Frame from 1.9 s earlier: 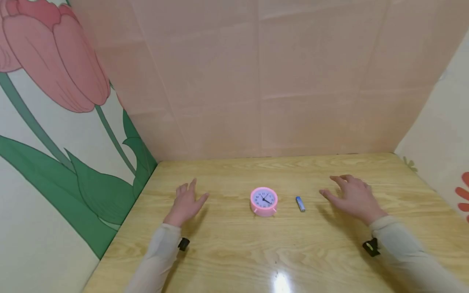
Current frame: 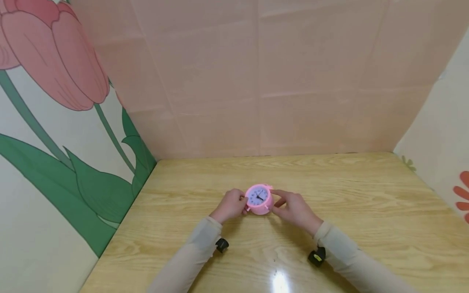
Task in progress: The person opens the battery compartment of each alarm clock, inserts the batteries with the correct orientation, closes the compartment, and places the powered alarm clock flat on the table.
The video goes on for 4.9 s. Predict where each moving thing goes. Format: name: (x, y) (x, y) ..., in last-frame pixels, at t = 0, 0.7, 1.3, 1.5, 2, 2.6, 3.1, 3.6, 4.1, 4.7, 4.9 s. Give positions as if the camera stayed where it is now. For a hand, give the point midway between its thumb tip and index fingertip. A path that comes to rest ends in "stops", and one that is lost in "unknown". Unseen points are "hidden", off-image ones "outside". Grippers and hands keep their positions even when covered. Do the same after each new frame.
left hand: (257, 202) (264, 207) (263, 183) (268, 184) (266, 193) (264, 205) stops
right hand: (279, 200) (275, 194) (272, 193) (272, 191) (268, 190) (266, 201) (277, 201) (273, 206) stops

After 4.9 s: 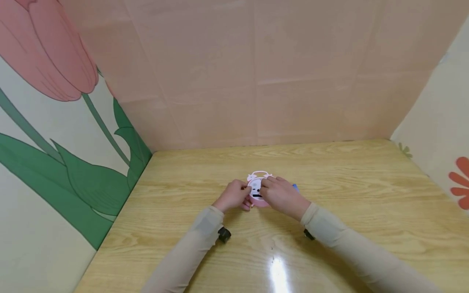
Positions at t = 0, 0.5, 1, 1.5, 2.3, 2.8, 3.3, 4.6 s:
white battery cover: (257, 193) (257, 192) (259, 187) (277, 175) (300, 181) (301, 182) hidden hidden
right hand: (273, 196) (273, 195) (276, 191) (292, 179) (314, 182) (315, 185) (309, 187) (295, 191)

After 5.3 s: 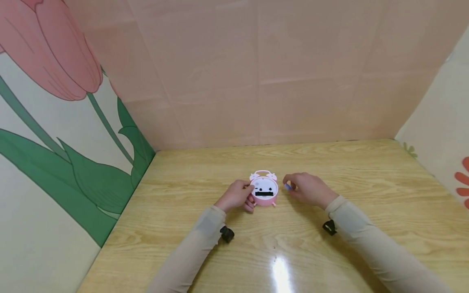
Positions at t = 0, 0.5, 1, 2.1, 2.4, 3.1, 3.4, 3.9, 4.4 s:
blue battery: (288, 187) (282, 178) (268, 184) (262, 192) (262, 193) stops
right hand: (295, 189) (289, 180) (275, 185) (270, 193) (270, 194) (271, 196) (278, 194) (283, 191) (282, 192)

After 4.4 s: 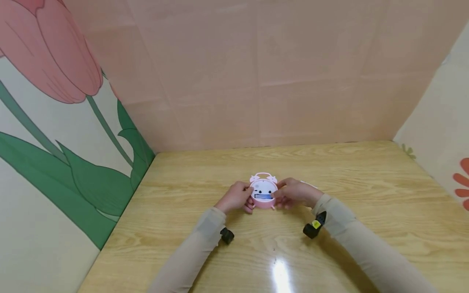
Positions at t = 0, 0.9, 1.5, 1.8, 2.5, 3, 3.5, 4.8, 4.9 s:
white battery cover: (308, 184) (308, 184) (308, 184) (308, 184) (308, 184) (306, 184) (305, 184) (287, 180) (281, 182)
right hand: (281, 194) (279, 196) (279, 196) (280, 195) (281, 192) (307, 183) (318, 187) (299, 184) (294, 185)

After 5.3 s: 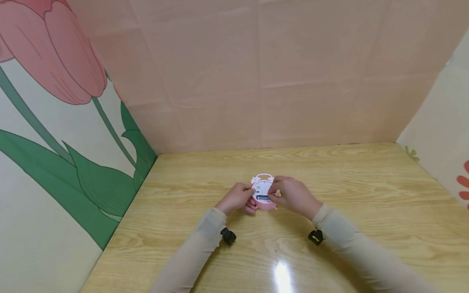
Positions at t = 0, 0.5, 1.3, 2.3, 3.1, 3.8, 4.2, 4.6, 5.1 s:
left hand: (266, 193) (266, 194) (266, 195) (268, 196) (269, 196) (264, 194) (264, 195) (263, 190) (273, 185)
right hand: (278, 197) (274, 200) (273, 199) (276, 196) (281, 190) (280, 193) (282, 187) (280, 184) (275, 185)

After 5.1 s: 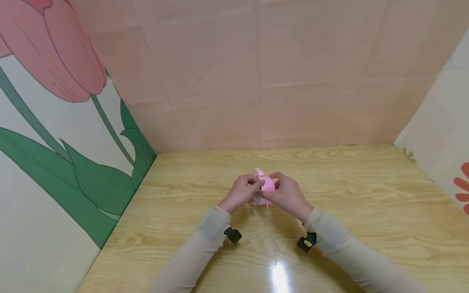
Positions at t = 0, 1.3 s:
left hand: (272, 185) (263, 186)

